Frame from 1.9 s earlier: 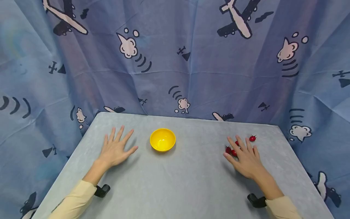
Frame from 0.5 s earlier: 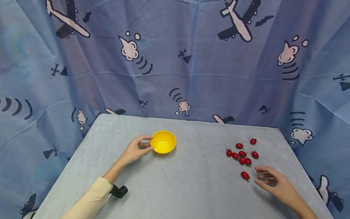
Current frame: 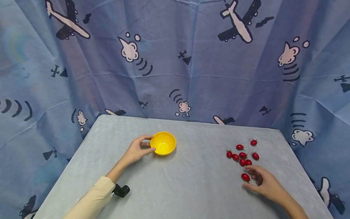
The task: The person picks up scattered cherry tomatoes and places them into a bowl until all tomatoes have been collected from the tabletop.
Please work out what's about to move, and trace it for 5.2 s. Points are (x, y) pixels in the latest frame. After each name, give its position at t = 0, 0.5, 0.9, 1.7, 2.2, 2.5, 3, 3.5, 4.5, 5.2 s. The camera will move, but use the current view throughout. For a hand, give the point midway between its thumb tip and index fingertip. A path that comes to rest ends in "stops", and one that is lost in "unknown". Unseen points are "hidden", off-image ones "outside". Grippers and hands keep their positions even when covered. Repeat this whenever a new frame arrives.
red cherry tomato: (246, 178) (245, 175) (236, 159) (193, 142) (177, 140) (172, 141) (159, 146) stops
right hand: (248, 176) (247, 175) (240, 160) (197, 143) (182, 141) (177, 142) (178, 141) (202, 142) (249, 151) (261, 155)

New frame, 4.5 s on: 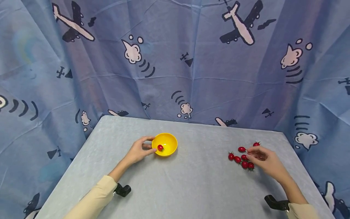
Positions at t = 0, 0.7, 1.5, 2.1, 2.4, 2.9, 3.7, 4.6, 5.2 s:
red cherry tomato: (257, 159) (257, 159) (258, 158) (262, 154) (257, 152) (237, 145) (203, 141) (177, 142) (167, 150)
right hand: (252, 153) (264, 157) (261, 158) (264, 155) (261, 151) (241, 145) (208, 142) (182, 144) (182, 143)

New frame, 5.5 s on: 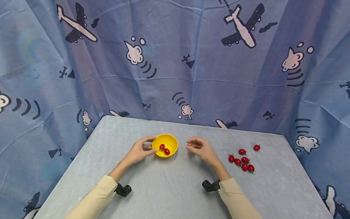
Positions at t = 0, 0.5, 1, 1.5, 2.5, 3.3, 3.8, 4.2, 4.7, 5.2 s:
red cherry tomato: (251, 168) (251, 168) (251, 168) (251, 168) (251, 168) (254, 167) (253, 158) (239, 150) (217, 145) (200, 145)
right hand: (192, 145) (215, 147) (240, 148) (256, 156) (254, 166) (256, 166) (256, 157) (243, 149) (222, 145) (206, 145)

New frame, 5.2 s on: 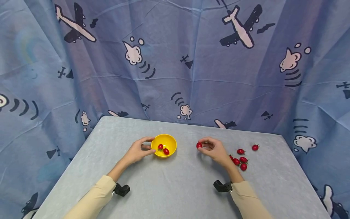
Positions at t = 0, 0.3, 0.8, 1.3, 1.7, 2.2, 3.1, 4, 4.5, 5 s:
red cherry tomato: (199, 145) (193, 146) (182, 145) (173, 144) (167, 147) stops
right hand: (204, 145) (198, 146) (186, 145) (178, 144) (181, 143) (203, 144) (251, 157) (248, 165) stops

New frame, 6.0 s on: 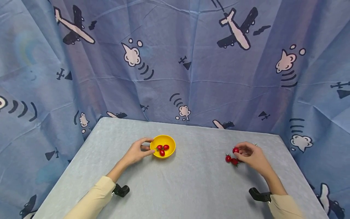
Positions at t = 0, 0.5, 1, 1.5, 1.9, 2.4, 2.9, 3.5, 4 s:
red cherry tomato: (236, 150) (216, 146) (198, 143) (183, 144) (174, 144) (166, 152) stops
right hand: (240, 150) (220, 145) (203, 143) (187, 144) (178, 145) (176, 144) (191, 145) (223, 146) (248, 150)

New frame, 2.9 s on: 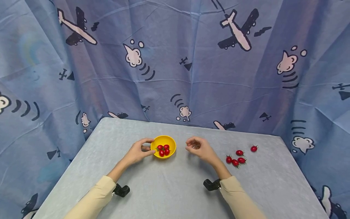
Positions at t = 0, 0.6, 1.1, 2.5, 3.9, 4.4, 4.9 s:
red cherry tomato: (254, 148) (254, 148) (254, 148) (254, 148) (255, 147) (248, 143) (230, 137)
right hand: (192, 146) (224, 147) (249, 151) (260, 147) (259, 146) (253, 142) (235, 136)

